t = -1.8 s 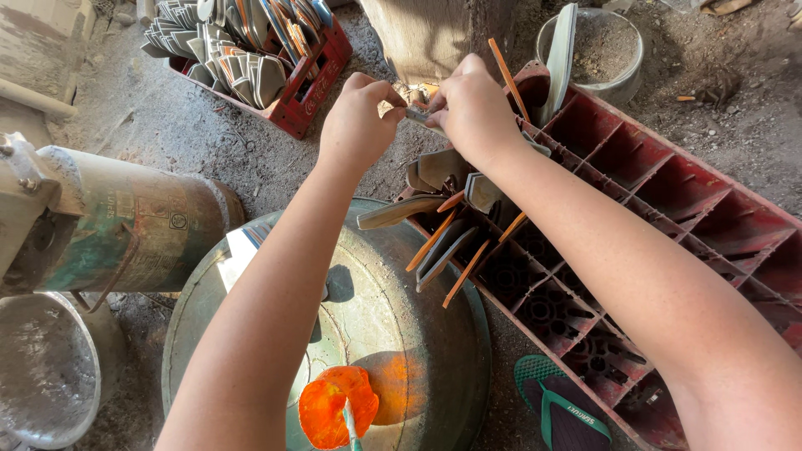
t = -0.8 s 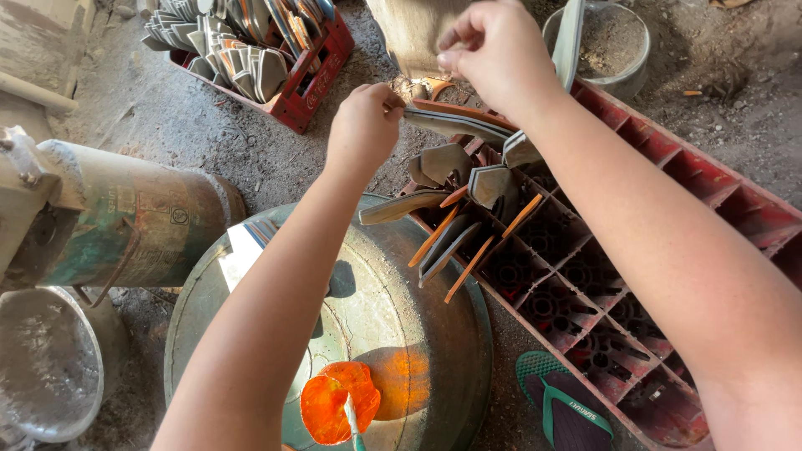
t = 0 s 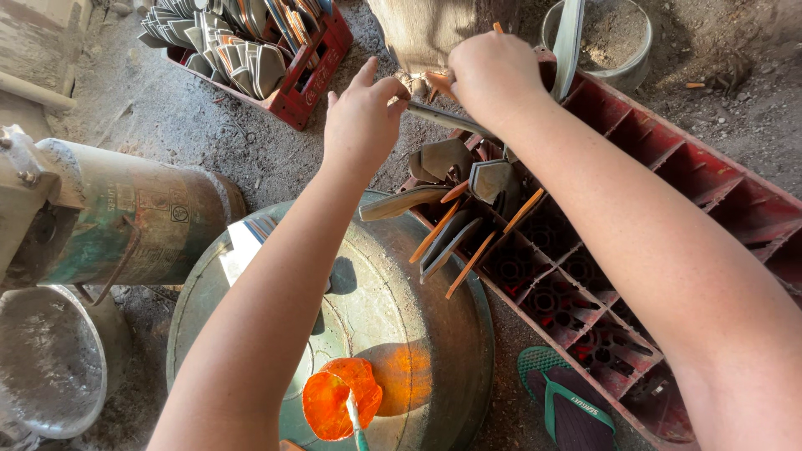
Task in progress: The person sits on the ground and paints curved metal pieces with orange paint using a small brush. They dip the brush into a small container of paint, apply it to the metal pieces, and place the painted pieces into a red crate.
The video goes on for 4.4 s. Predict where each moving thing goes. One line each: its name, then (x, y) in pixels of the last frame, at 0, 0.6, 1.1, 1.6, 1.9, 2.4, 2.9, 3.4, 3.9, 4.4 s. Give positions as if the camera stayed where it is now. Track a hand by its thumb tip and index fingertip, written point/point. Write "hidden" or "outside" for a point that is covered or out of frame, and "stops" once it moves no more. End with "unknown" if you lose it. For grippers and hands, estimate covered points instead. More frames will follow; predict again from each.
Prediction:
green-handled toothbrush: (356, 422) (356, 422) (356, 422) (356, 422) (356, 422) (356, 422) (356, 422) (329, 435) (311, 443) (334, 424)
orange curved metal piece: (288, 446) (288, 446) (288, 446) (288, 446) (288, 446) (288, 446) (315, 422) outside outside outside
orange curved metal piece: (440, 83) (477, 66) (464, 65) (378, 304) stops
gray curved metal pieces: (447, 119) (454, 118) (457, 116) (354, 309) stops
left hand: (402, 103)/(401, 97) (404, 98)/(402, 99) (396, 91)/(399, 89) (301, 46)/(245, 25) (145, 282)/(84, 245) outside/(144, 423) outside/(217, 427) outside outside outside
right hand: (456, 85)/(465, 81) (485, 58)/(485, 50) (468, 58)/(475, 45) (476, 14)/(482, 26) (322, 283)/(305, 253) outside outside/(335, 417) outside (315, 450)/(320, 436) outside/(344, 440)

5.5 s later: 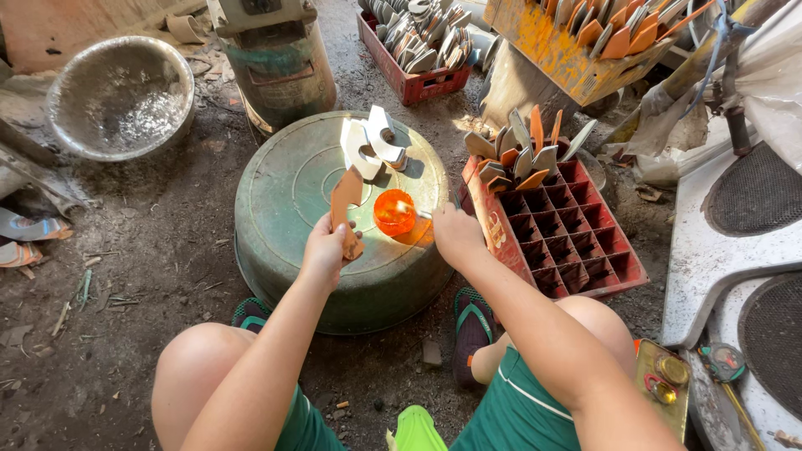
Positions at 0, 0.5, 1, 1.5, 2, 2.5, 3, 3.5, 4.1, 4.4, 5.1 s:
green-handled toothbrush: (420, 213) (423, 213) (425, 186) (423, 203) (413, 187) (421, 200) (417, 197) (401, 195) (384, 203) (384, 207) (425, 197)
orange curved metal piece: (343, 204) (348, 200) (344, 200) (346, 201) (344, 201) (344, 201) (341, 199) (355, 201) (353, 200) (349, 198) (333, 185)
left hand: (343, 225)/(345, 209) (347, 222)/(348, 206) (346, 221)/(342, 205) (349, 222)/(341, 202) (346, 212)/(351, 208) (360, 232)/(353, 208) (342, 230)/(336, 209) (352, 231)/(350, 209) (350, 229)/(346, 207) (348, 227)/(346, 206) (333, 218)/(328, 193)
right hand: (442, 223)/(440, 216) (447, 218)/(442, 213) (448, 201)/(449, 198) (443, 208)/(443, 208) (440, 199)/(430, 208) (435, 215)/(437, 204) (436, 203)/(434, 211) (417, 216)/(406, 200) (407, 217)/(397, 202) (404, 219)/(393, 204) (432, 201)/(420, 199)

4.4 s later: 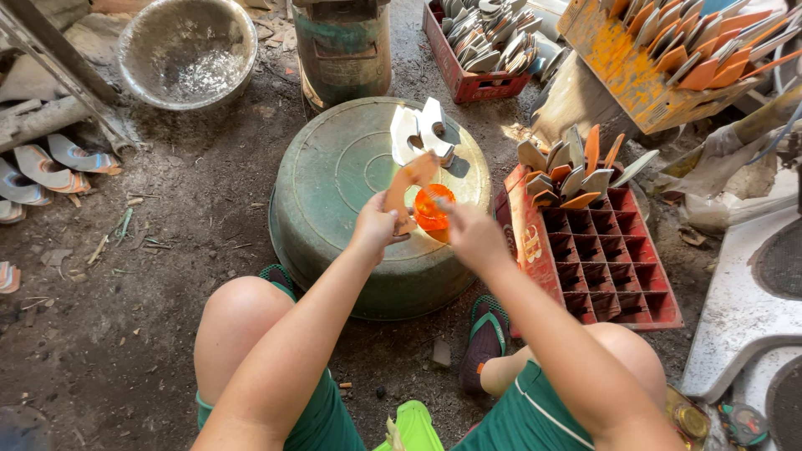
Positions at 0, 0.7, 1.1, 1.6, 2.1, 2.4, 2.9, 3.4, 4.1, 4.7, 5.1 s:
green-handled toothbrush: (437, 199) (479, 197) (469, 180) (469, 176) (434, 190) (439, 188) (447, 181) (443, 187) (425, 195) (464, 169) (416, 203)
orange curved metal piece: (405, 183) (393, 166) (409, 175) (410, 174) (413, 180) (406, 175) (402, 172) (408, 180) (404, 183) (403, 177) (396, 174)
left hand: (395, 212)/(397, 190) (384, 199)/(383, 174) (395, 206)/(393, 184) (393, 204)/(395, 181) (399, 207)/(401, 195) (393, 203)/(394, 194) (392, 202)/(391, 192) (394, 204)/(395, 195) (387, 209)/(389, 197) (385, 204)/(388, 194) (381, 200)/(383, 190)
right hand: (457, 215)/(448, 198) (489, 203)/(477, 198) (480, 199)/(476, 182) (490, 194)/(484, 179) (460, 206)/(452, 189) (465, 205)/(458, 188) (465, 205)/(457, 191) (463, 206)/(452, 191) (457, 213)/(444, 198) (479, 195)/(475, 181) (447, 218)/(435, 203)

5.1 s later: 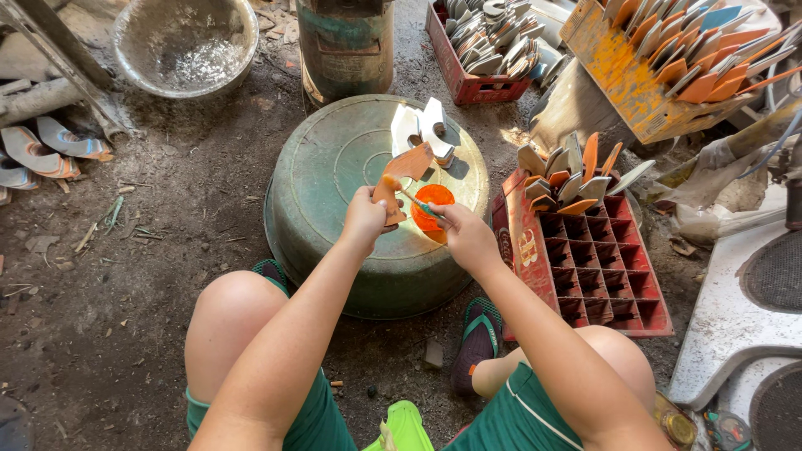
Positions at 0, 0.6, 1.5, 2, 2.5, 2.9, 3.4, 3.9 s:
green-handled toothbrush: (419, 203) (460, 175) (471, 204) (433, 204) (459, 204) (481, 195) (462, 207) (464, 195)
orange curved metal piece: (399, 173) (405, 172) (394, 167) (403, 171) (407, 185) (398, 174) (418, 182) (420, 184)
left hand: (382, 199)/(385, 189) (392, 200)/(394, 192) (390, 176)/(389, 176) (401, 217)/(388, 193) (397, 234)/(389, 210) (360, 207)/(363, 195) (385, 212)/(390, 202) (382, 208)/(393, 197)
right hand: (449, 220)/(438, 205) (478, 196)/(467, 180) (493, 205)/(489, 201) (452, 206)/(451, 206) (474, 200)/(474, 205) (500, 206)/(496, 199) (481, 219)/(478, 205) (478, 214)/(474, 204)

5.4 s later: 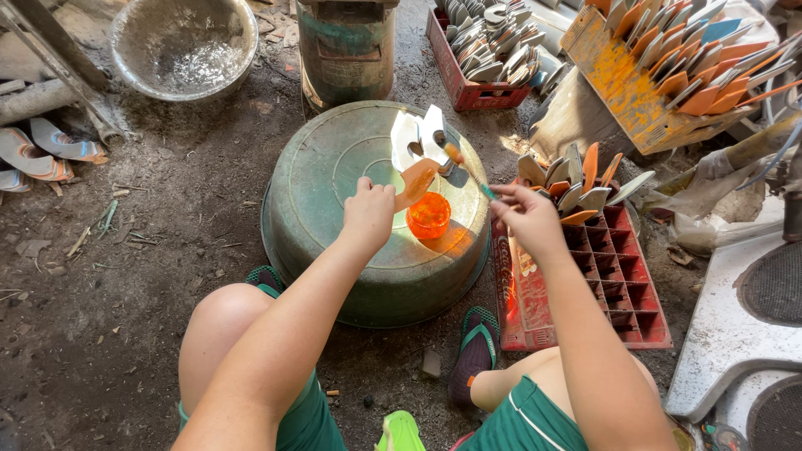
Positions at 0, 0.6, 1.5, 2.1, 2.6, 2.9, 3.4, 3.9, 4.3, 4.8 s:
green-handled toothbrush: (475, 178) (475, 187) (463, 193) (459, 194) (485, 183) (460, 202) (471, 186) (436, 217) (454, 209) (482, 186)
orange curved metal piece: (416, 183) (426, 183) (423, 191) (423, 191) (432, 184) (427, 179) (432, 181) (412, 185) (433, 174) (449, 186)
left hand: (382, 211)/(386, 201) (389, 216)/(397, 203) (386, 221)/(392, 208) (386, 214)/(393, 204) (394, 214)/(402, 199) (394, 218)/(401, 196) (406, 232)/(408, 175) (402, 223)/(374, 165) (409, 222)/(387, 159) (406, 216)/(412, 162)
right hand: (495, 205)/(492, 190) (486, 201)/(487, 192) (474, 211)/(474, 200) (475, 212)/(473, 199) (499, 198)/(494, 184) (481, 218)/(476, 206) (493, 204)/(487, 191) (456, 233)/(451, 221) (479, 222)/(472, 211) (499, 206)/(497, 195)

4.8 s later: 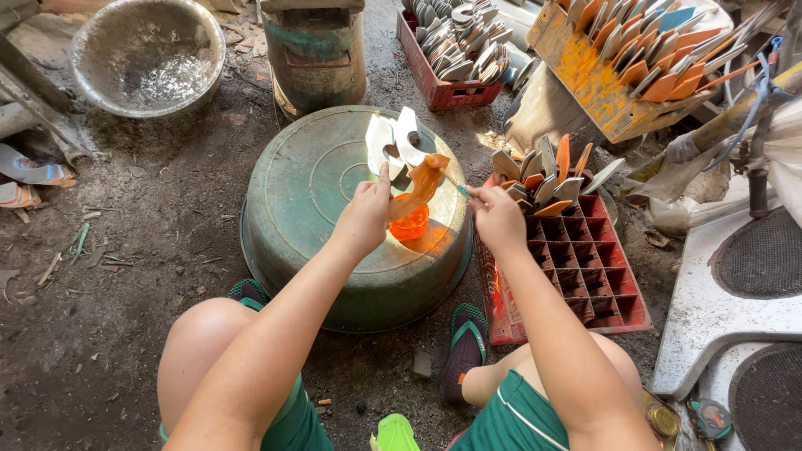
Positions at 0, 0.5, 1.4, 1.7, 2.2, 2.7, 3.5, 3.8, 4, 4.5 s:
green-handled toothbrush: (455, 183) (453, 182) (432, 204) (441, 160) (453, 142) (487, 122) (456, 137) (452, 129) (431, 190) (414, 211)
orange curved metal piece: (422, 185) (419, 180) (398, 178) (389, 157) (405, 152) (412, 133) (437, 193) (413, 191) (379, 183) (365, 190)
left hand: (382, 217)/(384, 164) (386, 219)/(376, 160) (385, 219)/(350, 157) (401, 207)/(334, 147) (431, 196)/(356, 136) (427, 199)/(395, 142) (400, 223)/(407, 177) (382, 223)/(380, 184) (363, 226)/(342, 195) (360, 232)/(334, 202)
right hand: (473, 202)/(470, 191) (472, 199)/(468, 187) (451, 220)/(444, 209) (449, 188)/(447, 179) (426, 180)/(429, 179) (458, 161)/(459, 155) (448, 182)/(448, 178) (440, 168)/(441, 170) (449, 198)/(448, 199) (431, 211)/(431, 212)

